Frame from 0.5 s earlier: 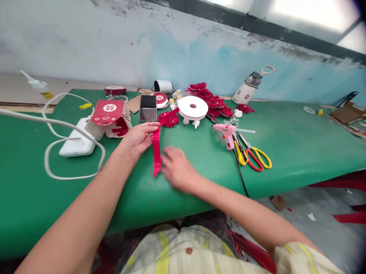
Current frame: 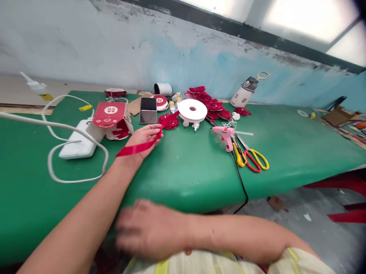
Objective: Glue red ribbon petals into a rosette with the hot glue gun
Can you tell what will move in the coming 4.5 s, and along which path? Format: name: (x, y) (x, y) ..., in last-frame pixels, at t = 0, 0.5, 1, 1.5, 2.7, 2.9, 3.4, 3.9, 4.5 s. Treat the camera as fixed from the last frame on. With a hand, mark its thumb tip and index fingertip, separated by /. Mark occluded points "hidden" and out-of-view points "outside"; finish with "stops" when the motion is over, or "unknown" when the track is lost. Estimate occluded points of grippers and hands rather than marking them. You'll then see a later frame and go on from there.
red ribbon strip: (140, 148) (150, 156) (153, 160) (170, 158) (170, 158) (170, 158) (182, 162) (183, 163) (185, 169)
small red cardboard box: (111, 120) (111, 120) (111, 120) (111, 120) (111, 120) (111, 120) (111, 120) (114, 122) (119, 116)
left hand: (160, 133)/(161, 126) (159, 140)/(161, 138) (155, 141)/(158, 140) (158, 145)/(162, 147) (155, 159)/(156, 161) (150, 161)/(156, 164) (159, 160)/(161, 165) (115, 125)/(111, 126) (99, 100)/(104, 102)

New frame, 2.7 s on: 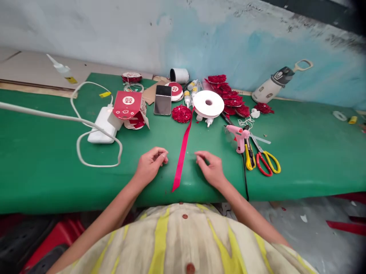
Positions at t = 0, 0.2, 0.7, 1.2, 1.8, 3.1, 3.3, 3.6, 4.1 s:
red ribbon strip: (182, 156) (182, 156) (192, 158) (192, 158) (193, 164) (185, 137) (190, 144) (215, 144) (225, 151)
small red cardboard box: (129, 109) (129, 109) (129, 109) (130, 110) (135, 105) (167, 148) (170, 148) (182, 143) (200, 139)
left hand: (167, 153)/(168, 154) (163, 154)/(169, 157) (171, 156)/(173, 161) (133, 116)/(129, 117) (119, 91)/(123, 93) (150, 146)/(153, 139) (156, 152)/(160, 145) (170, 151)/(174, 143) (188, 142)/(194, 137)
right hand: (198, 158)/(194, 156) (190, 176)/(181, 180) (195, 156)/(192, 159) (190, 152)/(187, 154) (150, 114)/(148, 118) (183, 133)/(187, 132) (188, 126)/(190, 129) (217, 131)/(216, 128) (239, 141)/(223, 142)

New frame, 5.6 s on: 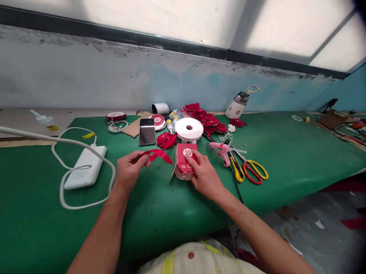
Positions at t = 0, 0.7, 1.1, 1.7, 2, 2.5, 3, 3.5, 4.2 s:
red ribbon strip: (156, 153) (162, 155) (166, 156) (163, 149) (160, 145) (159, 144) (161, 177) (159, 258) (123, 213)
white ribbon spool: (189, 129) (189, 129) (189, 129) (189, 129) (189, 129) (189, 128) (179, 135) (166, 184) (167, 191)
small red cardboard box: (186, 161) (207, 163) (206, 157) (208, 165) (212, 165) stops
left hand: (150, 155)/(150, 158) (156, 158)/(157, 158) (159, 159)/(159, 162) (156, 151)/(157, 156) (152, 148)/(154, 153) (150, 149)/(153, 152) (157, 195)/(161, 205) outside (113, 234)/(118, 229)
right hand: (193, 172)/(185, 155) (220, 154)/(214, 157) (216, 152)/(209, 148) (215, 153)/(206, 148) (198, 125)/(198, 126) (189, 125)/(195, 122) (181, 131)/(183, 116) (168, 179)/(156, 165) (168, 190)/(152, 177)

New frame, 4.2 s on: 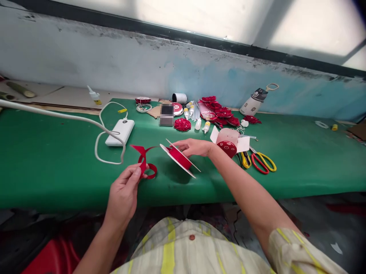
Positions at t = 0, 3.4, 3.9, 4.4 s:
white ribbon spool: (180, 158) (185, 166) (185, 155) (184, 157)
right hand: (181, 156)/(169, 146) (191, 162)/(193, 143) (184, 149)/(169, 151) (184, 167)/(186, 156)

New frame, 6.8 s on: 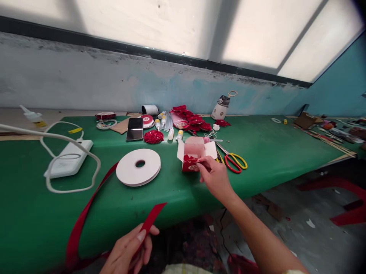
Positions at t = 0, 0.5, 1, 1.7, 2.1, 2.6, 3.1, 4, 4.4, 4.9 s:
red ribbon strip: (77, 232) (77, 252) (77, 260) (79, 247) (80, 249) (82, 244) (82, 245) stops
small red cardboard box: (194, 155) (171, 270) outside (168, 248) (169, 246) (163, 251) (173, 248) (167, 252) stops
left hand: (146, 229)/(156, 231) (128, 248)/(141, 227) (151, 272)/(161, 253) (153, 236)/(156, 241) (149, 235)/(152, 247) (139, 240)/(141, 254) (147, 245)/(152, 249) (142, 243)/(144, 255) (139, 256)/(142, 262) (138, 258)/(140, 263)
right hand: (197, 164)/(196, 164) outside outside outside outside/(173, 266) outside outside outside outside (234, 162)/(235, 157)

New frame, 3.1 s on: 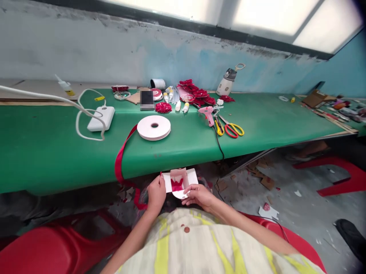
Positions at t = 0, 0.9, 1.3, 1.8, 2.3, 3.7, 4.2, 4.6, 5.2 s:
red ribbon strip: (119, 171) (117, 172) (117, 172) (118, 170) (122, 174) (141, 177) stops
red and yellow scissors: (230, 128) (230, 128) (230, 128) (229, 127) (238, 129) (203, 203) (197, 200) stops
left hand: (161, 178)/(165, 183) (157, 179)/(159, 186) (157, 184)/(158, 189) (156, 183)/(157, 188) (164, 186)/(168, 192) (170, 188)/(171, 197) (174, 188)/(176, 193) (173, 190)/(175, 195) (172, 188)/(172, 195)
right hand: (184, 197)/(185, 195) (178, 195)/(179, 196) (188, 196)/(185, 193) (231, 129)/(233, 125) (234, 127)/(236, 126) (194, 210)/(197, 203) (185, 202)/(189, 204) (186, 201)/(190, 206) (186, 199)/(191, 206)

